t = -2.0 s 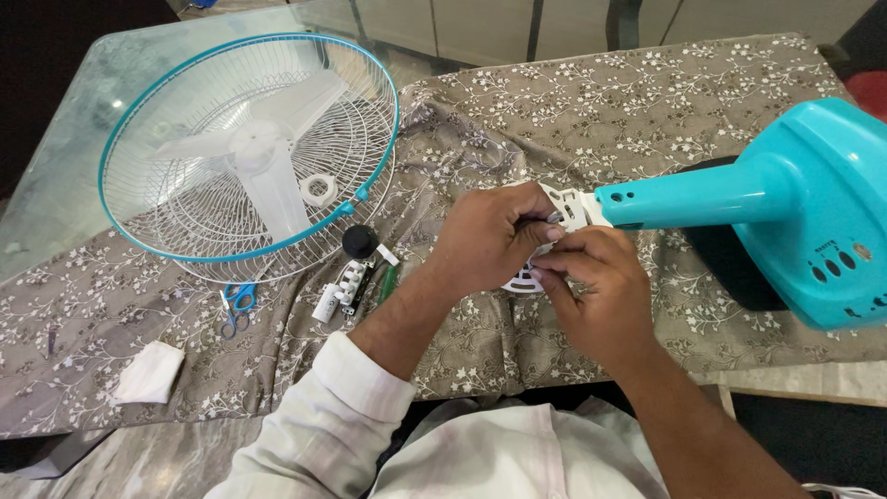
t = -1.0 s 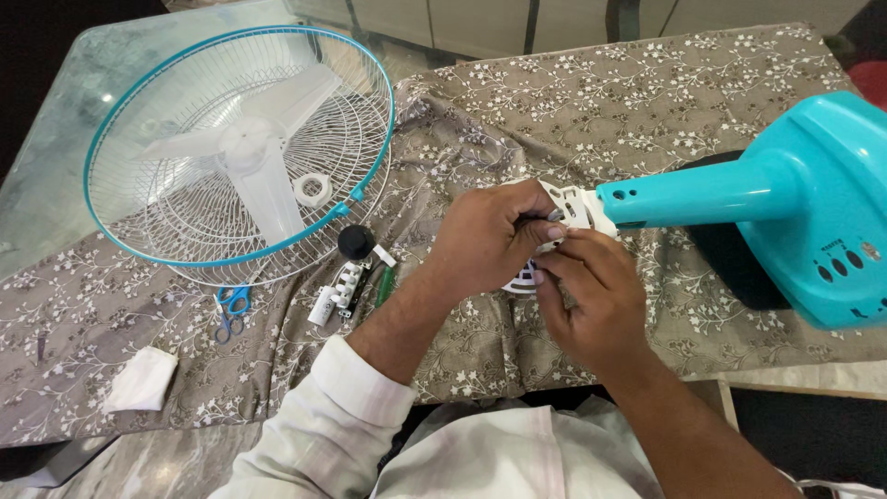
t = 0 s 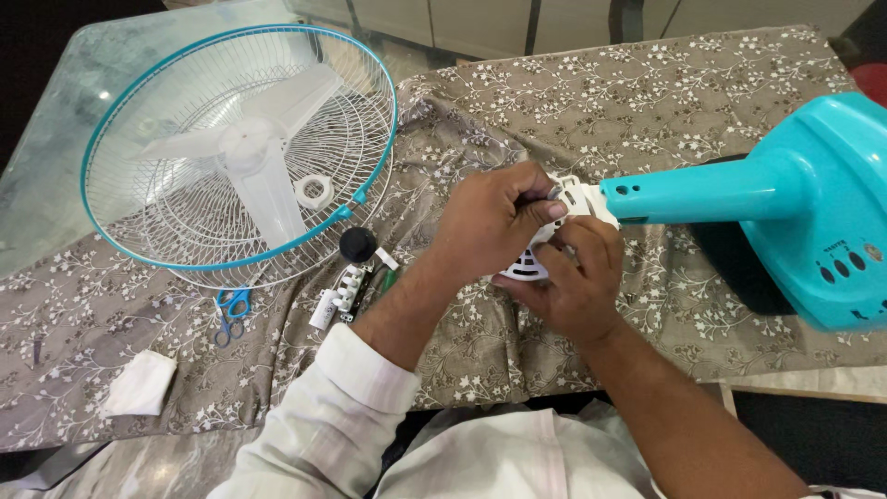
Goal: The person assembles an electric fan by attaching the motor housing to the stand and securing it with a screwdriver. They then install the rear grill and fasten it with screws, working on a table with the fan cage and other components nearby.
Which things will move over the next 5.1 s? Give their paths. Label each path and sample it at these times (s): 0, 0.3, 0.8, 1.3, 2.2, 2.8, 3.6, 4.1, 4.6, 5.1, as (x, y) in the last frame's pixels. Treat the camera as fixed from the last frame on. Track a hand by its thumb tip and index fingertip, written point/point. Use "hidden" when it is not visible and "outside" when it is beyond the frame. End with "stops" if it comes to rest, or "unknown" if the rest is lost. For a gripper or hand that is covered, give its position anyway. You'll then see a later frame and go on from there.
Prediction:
teal fan stand with white motor housing: (723, 191) (722, 189) (723, 189) (722, 197) (706, 197) (712, 190) (734, 194) (743, 192) stops
green-handled screwdriver: (387, 283) (387, 283) (387, 283) (387, 283) hidden hidden (596, 326) (666, 235) (612, 211) (588, 226)
left hand: (562, 210)/(542, 200) (563, 210)/(543, 201) (564, 207)/(546, 199) (563, 211)/(537, 204) (554, 186)/(525, 186) (562, 203)/(549, 189) (567, 207)/(559, 198) stops
right hand: (491, 278)/(534, 246) (495, 285)/(553, 246) (605, 273)/(622, 219) (625, 267)/(635, 266) (413, 360)/(389, 342) (392, 337)/(371, 316) (607, 302)/(593, 283) (614, 250)/(625, 220) (566, 231)/(666, 171) (575, 244)/(636, 188)

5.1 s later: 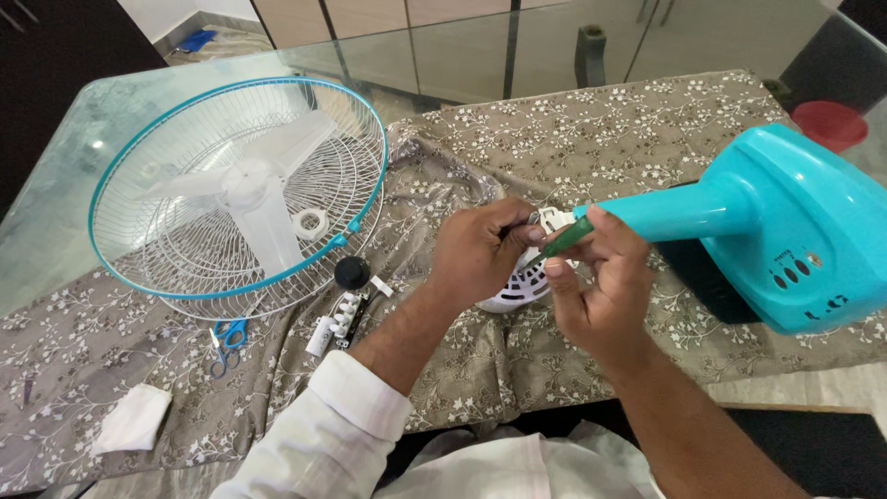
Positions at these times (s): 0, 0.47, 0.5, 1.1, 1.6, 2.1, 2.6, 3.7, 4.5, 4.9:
green-handled screwdriver: (560, 243) (553, 233) (553, 232) (565, 278) (551, 288) (572, 282) (572, 288) (556, 294) (570, 292) (558, 305)
left hand: (542, 230)/(532, 224) (539, 230)/(538, 218) (539, 231)/(539, 218) (545, 232)/(536, 226) (547, 238)/(536, 230) (545, 247)/(535, 236) (540, 246)/(540, 232) (542, 249)/(536, 249) stops
right hand: (550, 261)/(599, 208) (534, 232)/(564, 207) (533, 231)/(563, 206) (545, 285)/(549, 269) (524, 283)/(529, 272) (546, 269)/(554, 266) (546, 271)/(557, 265) (533, 291)/(535, 279) (545, 273)/(543, 266) (535, 289)/(529, 277)

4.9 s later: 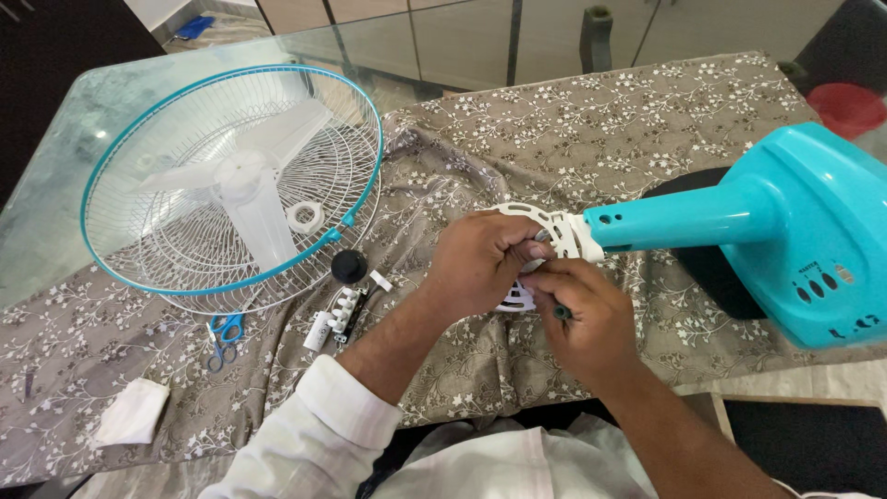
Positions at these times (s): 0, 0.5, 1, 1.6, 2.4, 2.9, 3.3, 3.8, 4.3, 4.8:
green-handled screwdriver: (560, 309) (565, 297) (557, 302) (558, 297) (549, 321) (571, 306) (606, 261) (584, 244) (571, 242) (567, 241)
left hand: (546, 246)/(535, 251) (544, 245)/(538, 249) (545, 248)/(538, 247) (545, 247)/(539, 248) (544, 245)/(536, 247) (537, 238)/(531, 242) (538, 232)/(533, 236) (536, 233)/(530, 239) (538, 230)/(525, 236) (537, 228)/(526, 232)
right hand: (536, 290)/(531, 278) (537, 289)/(528, 274) (529, 294)/(528, 279) (530, 294)/(529, 282) (532, 308)/(528, 279) (543, 298)/(542, 283) (615, 263)/(600, 258) (584, 248)/(587, 232) (560, 248)/(570, 228) (555, 246)/(573, 224)

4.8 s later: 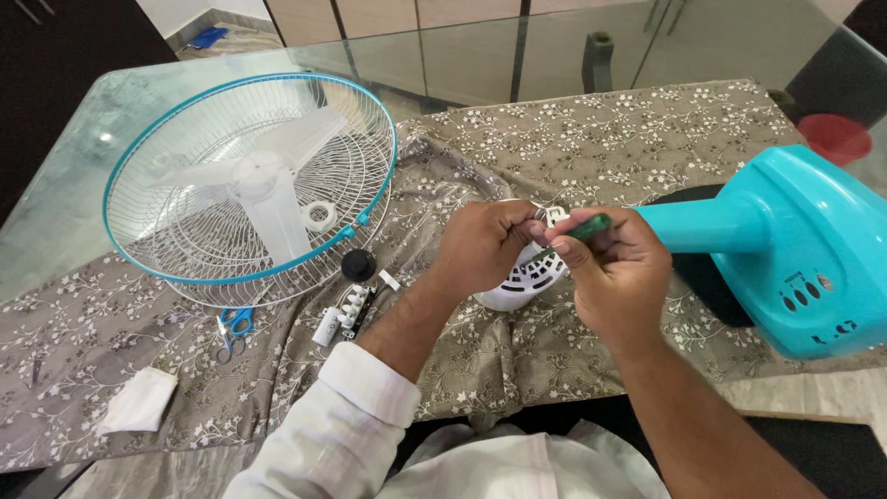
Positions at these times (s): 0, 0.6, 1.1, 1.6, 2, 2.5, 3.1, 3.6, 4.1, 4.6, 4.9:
green-handled screwdriver: (571, 236) (549, 227) (545, 230) (533, 236) (539, 235) (539, 231) (546, 226) (544, 226) (564, 223) (535, 236) (549, 223)
right hand: (560, 240)/(577, 220) (561, 225)/(567, 192) (547, 221)/(564, 202) (530, 235)/(540, 219) (551, 235)/(555, 220) (547, 230)/(551, 214) (552, 220)/(561, 199) (543, 236)/(552, 216) (537, 221)/(573, 204) (535, 229)/(544, 217) (533, 225)/(551, 206)

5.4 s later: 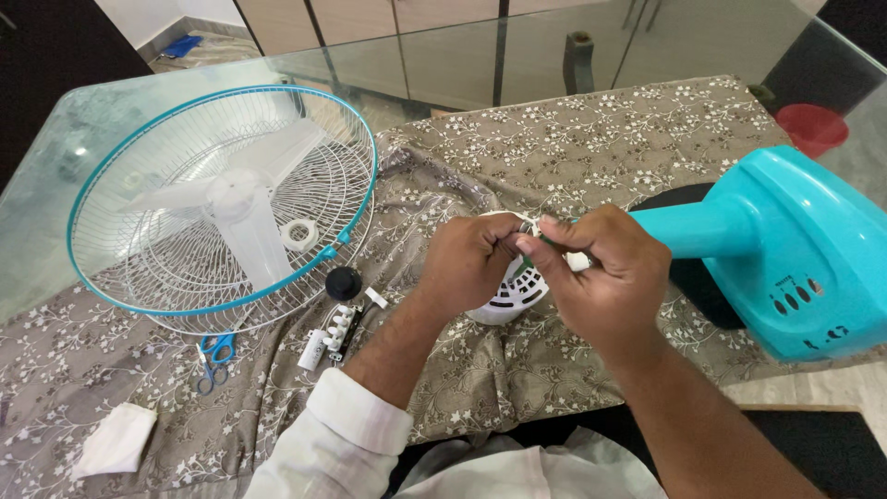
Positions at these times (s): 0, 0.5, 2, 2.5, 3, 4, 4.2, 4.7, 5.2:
teal fan stand with white motor housing: (687, 230) (688, 229) (684, 230) (688, 230) (692, 232) (588, 144) (583, 152) (611, 165) (540, 152)
green-handled screwdriver: (538, 243) (538, 244) (612, 293) (638, 302) stops
left hand: (525, 239)/(518, 241) (528, 239)/(516, 245) (522, 229)/(525, 245) (529, 237)/(524, 250) (543, 243)/(530, 251) (544, 269)/(530, 265) (541, 263)/(530, 258) (566, 261)/(548, 258) (566, 254)/(548, 257)
right hand: (530, 243)/(552, 233) (516, 251)/(552, 245) (604, 332)/(607, 315) (606, 322)/(621, 315) (569, 314)/(565, 306) (587, 191)/(569, 195) (586, 200)/(571, 209) (592, 268)/(570, 251) (599, 246)/(579, 260)

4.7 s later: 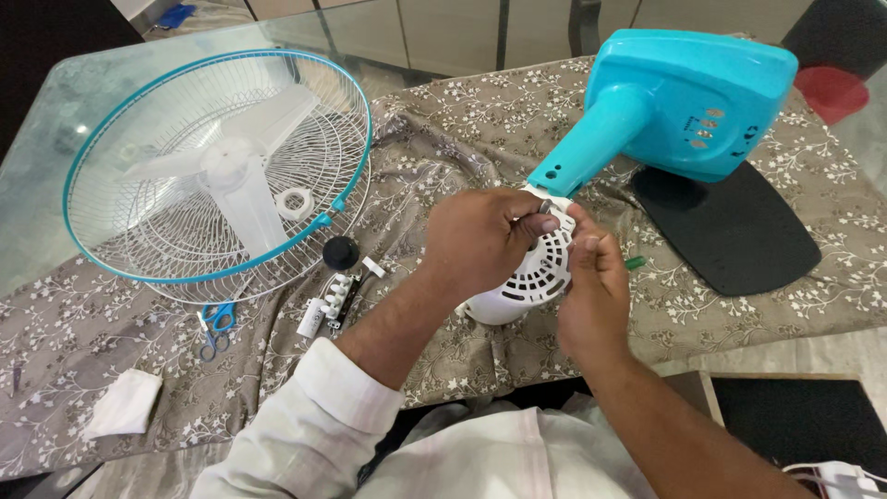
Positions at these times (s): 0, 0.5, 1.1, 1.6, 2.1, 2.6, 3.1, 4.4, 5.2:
teal fan stand with white motor housing: (607, 123) (533, 110) (506, 110) (507, 109) (480, 111) (458, 119) stops
left hand: (558, 223)/(541, 220) (558, 215)/(540, 219) (552, 222)/(526, 228) (544, 230)/(536, 224) (535, 248)/(545, 241) (540, 245)/(549, 252) (544, 236)/(546, 248) (539, 231)/(545, 242) (542, 229)/(545, 242)
right hand: (587, 232)/(565, 215) (593, 208)/(573, 224) (571, 219)/(558, 231) (571, 228)/(549, 239) (581, 231)/(560, 235) (581, 239)/(574, 240) (562, 276)/(565, 268) (536, 291)/(540, 277) (548, 293)/(537, 279)

